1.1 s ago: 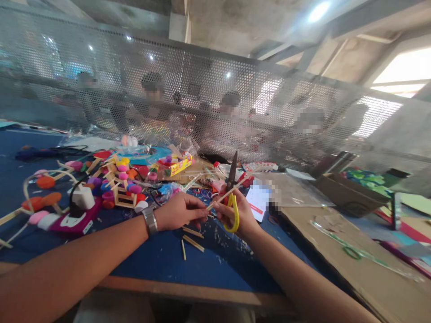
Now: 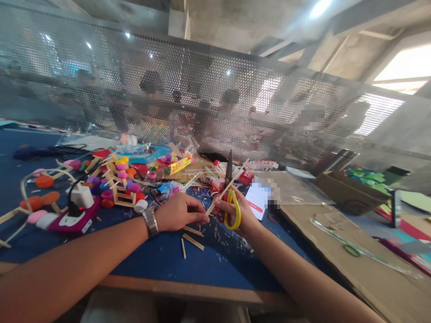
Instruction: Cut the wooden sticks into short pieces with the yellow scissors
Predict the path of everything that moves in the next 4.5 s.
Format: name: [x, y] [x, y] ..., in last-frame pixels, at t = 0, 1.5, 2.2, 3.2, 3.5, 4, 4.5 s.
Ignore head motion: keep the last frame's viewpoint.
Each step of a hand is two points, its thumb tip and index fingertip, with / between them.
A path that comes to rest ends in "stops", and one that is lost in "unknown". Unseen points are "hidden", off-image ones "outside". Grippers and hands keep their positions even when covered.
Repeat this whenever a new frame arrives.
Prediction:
yellow-handled scissors: [230, 191] [229, 191] [229, 191] [229, 192] [218, 196] stops
long wooden stick: [226, 190] [226, 187] [226, 187] [211, 166] [210, 159] [217, 161] [211, 178]
short wooden stick piece: [209, 210] [208, 213] [208, 213] [188, 215] stops
left hand: [212, 219]/[204, 223] [208, 223]/[201, 227] [209, 223]/[202, 225] [206, 195]/[201, 201] [201, 191]/[197, 196] [197, 188]/[195, 192] [194, 187]/[191, 192]
right hand: [212, 201]/[219, 191] [210, 204]/[218, 192] [211, 203]/[218, 190] [222, 194]/[216, 192] [211, 208]/[207, 200] [208, 205]/[204, 199] [205, 205]/[204, 199]

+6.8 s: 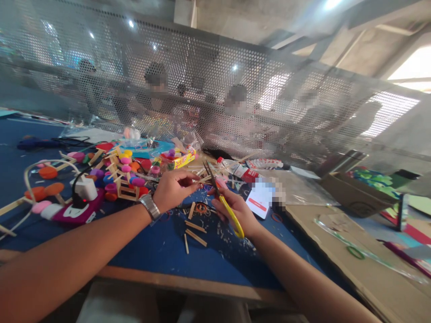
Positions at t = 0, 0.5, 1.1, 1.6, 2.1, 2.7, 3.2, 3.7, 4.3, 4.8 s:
long wooden stick: [214, 176] [214, 176] [214, 177] [215, 178] [215, 178] [216, 177] [221, 182] [218, 179] [223, 177] [228, 171]
left hand: [201, 185]/[200, 181] [198, 182]/[202, 181] [198, 183]/[206, 174] [200, 183]/[202, 183] [201, 179]/[199, 189] [201, 178]/[198, 187] [205, 184]/[206, 185] [200, 181]/[204, 180] [200, 181]/[206, 183] [198, 187]/[208, 192]

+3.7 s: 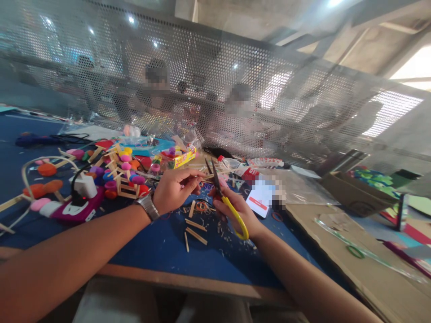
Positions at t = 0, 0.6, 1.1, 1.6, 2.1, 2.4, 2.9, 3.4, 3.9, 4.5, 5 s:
yellow-handled scissors: [222, 195] [221, 195] [221, 196] [223, 194] [226, 197] [231, 200] [239, 187] [238, 190] [234, 191] [227, 193] [221, 195]
long wooden stick: [219, 177] [224, 176] [229, 170] [226, 165] [216, 170] [215, 171] [217, 171] [222, 175] [221, 176] [217, 178] [211, 180]
short wooden stick piece: [192, 209] [192, 209] [192, 209] [192, 209] [192, 209] [192, 209] hidden hidden hidden hidden [204, 209]
left hand: [200, 179]/[205, 178] [200, 179]/[207, 181] [198, 185]/[209, 190] [200, 189]/[209, 193] [203, 206]/[214, 203] [210, 213]/[219, 211] [213, 213]/[224, 211] [215, 223]/[224, 223] [211, 227]/[217, 227] [209, 212]/[205, 212] [203, 215]/[198, 214]
right hand: [211, 200]/[210, 197] [211, 200]/[210, 198] [209, 202]/[210, 199] [212, 203]/[213, 199] [221, 206]/[216, 203] [228, 210]/[221, 207] [226, 192]/[226, 188] [219, 203]/[224, 192] [214, 208]/[221, 193] [208, 206]/[217, 192] [204, 209]/[212, 195]

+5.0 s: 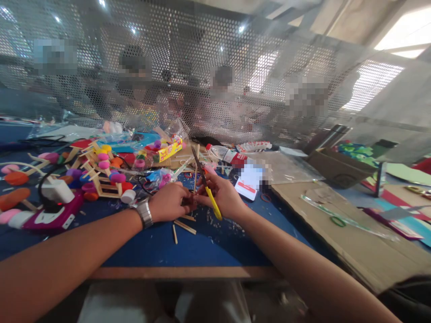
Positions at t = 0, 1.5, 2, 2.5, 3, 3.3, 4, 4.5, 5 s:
short wooden stick piece: [193, 201] [194, 196] stops

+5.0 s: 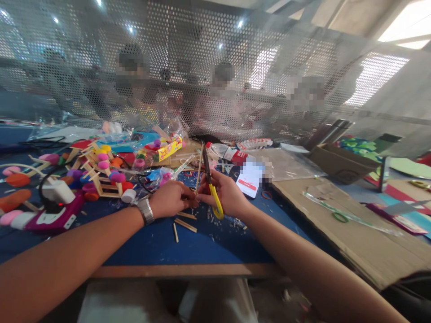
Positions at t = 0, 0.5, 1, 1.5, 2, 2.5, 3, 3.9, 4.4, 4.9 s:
yellow-handled scissors: [210, 184] [210, 183] [221, 174] [222, 173] [221, 174] [220, 174] [221, 177] [212, 189] [215, 195] [213, 195]
long wooden stick: [199, 170] [201, 171] [210, 169] [210, 168] [209, 168] [209, 167] [199, 160] [200, 148] [211, 167] [210, 167]
short wooden stick piece: [196, 192] [196, 192] [198, 196] [199, 196] [198, 196] [198, 195] [177, 205] stops
left hand: [196, 204]/[193, 206] [195, 204]/[192, 205] [199, 193]/[196, 201] [200, 196]/[197, 203] [202, 196]/[200, 202] [202, 196]/[197, 204] [195, 189]/[190, 194] [193, 185]/[187, 190] [196, 198]/[190, 205] [197, 198]/[190, 205]
right hand: [193, 201]/[202, 185] [192, 200]/[203, 184] [200, 184]/[212, 175] [200, 182]/[212, 174] [199, 184]/[212, 175] [198, 186]/[211, 176] [203, 184]/[208, 175] [201, 202]/[202, 194] [206, 211]/[198, 199] [204, 207]/[198, 201]

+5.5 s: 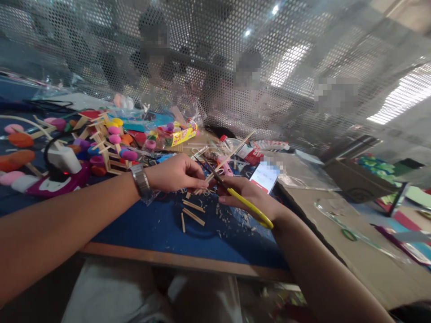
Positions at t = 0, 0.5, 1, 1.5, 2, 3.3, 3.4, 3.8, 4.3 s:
yellow-handled scissors: [228, 189] [227, 191] [226, 189] [232, 177] [221, 182] [214, 176] [214, 179] [217, 178] [218, 181]
long wooden stick: [229, 157] [229, 158] [229, 158] [217, 162] [225, 158] [228, 145] [230, 148] [227, 154] [226, 158]
left hand: [210, 188]/[200, 193] [210, 191]/[199, 195] [210, 188]/[200, 192] [199, 196]/[195, 196] [208, 173]/[206, 176] [201, 160]/[198, 174] [202, 162]/[199, 175] [204, 165]/[200, 174] [205, 167]/[200, 178]
right hand: [214, 200]/[210, 195] [222, 203]/[215, 200] [221, 201]/[207, 193] [222, 188]/[213, 176] [217, 191]/[206, 181] [206, 199]/[205, 169] [206, 200]/[203, 172] [208, 202]/[201, 171] [218, 194]/[200, 177]

